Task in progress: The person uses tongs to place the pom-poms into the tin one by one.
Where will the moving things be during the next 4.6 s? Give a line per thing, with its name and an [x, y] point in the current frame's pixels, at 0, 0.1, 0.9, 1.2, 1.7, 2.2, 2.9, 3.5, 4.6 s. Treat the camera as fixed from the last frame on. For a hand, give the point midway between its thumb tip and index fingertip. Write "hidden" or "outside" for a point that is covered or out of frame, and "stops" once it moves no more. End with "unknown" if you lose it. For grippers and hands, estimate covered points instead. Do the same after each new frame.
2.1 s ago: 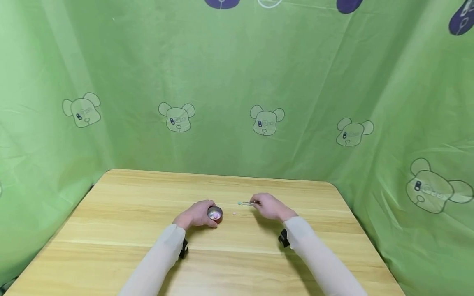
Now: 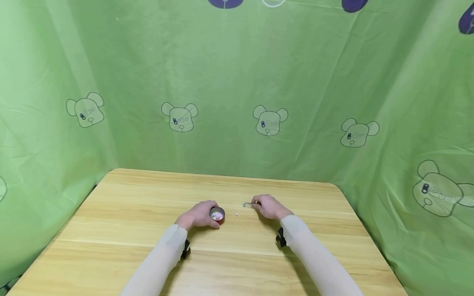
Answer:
small metal tongs: [254, 204] [254, 203] [251, 202] [248, 202] [240, 205] [230, 206] [226, 208] [226, 207] [242, 205]
light blue pom-pom: [244, 206] [245, 205] [242, 203] [239, 204] [231, 206] [221, 208] [217, 209] [217, 210] hidden
right hand: [263, 205] [264, 204] [262, 203] [259, 204] [252, 205] [243, 206] [240, 207] [239, 207] [255, 205]

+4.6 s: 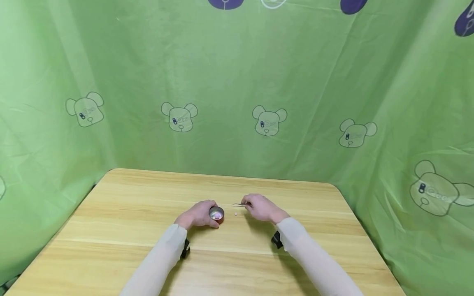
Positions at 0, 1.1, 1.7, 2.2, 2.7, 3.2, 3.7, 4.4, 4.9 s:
small metal tongs: [241, 205] [246, 211] [245, 212] [244, 212] [246, 210] [247, 209] [244, 207] [237, 206] [231, 206]
pale pink pom-pom: [236, 214] [236, 214] [236, 214] [236, 214] [237, 213] [238, 211] [236, 209] [228, 207] [222, 208]
right hand: [254, 205] [258, 211] [256, 212] [256, 212] [257, 211] [259, 209] [257, 207] [249, 205] [244, 206]

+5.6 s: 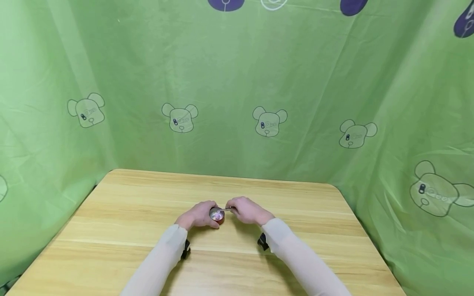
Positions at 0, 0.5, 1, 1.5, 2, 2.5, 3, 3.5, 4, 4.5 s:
small metal tongs: [227, 209] [228, 210] [227, 210] [228, 208] [233, 208] [247, 207] [258, 209] [260, 212] stops
right hand: [240, 208] [240, 209] [240, 210] [240, 209] [245, 207] [259, 207] [268, 211] [270, 213] stops

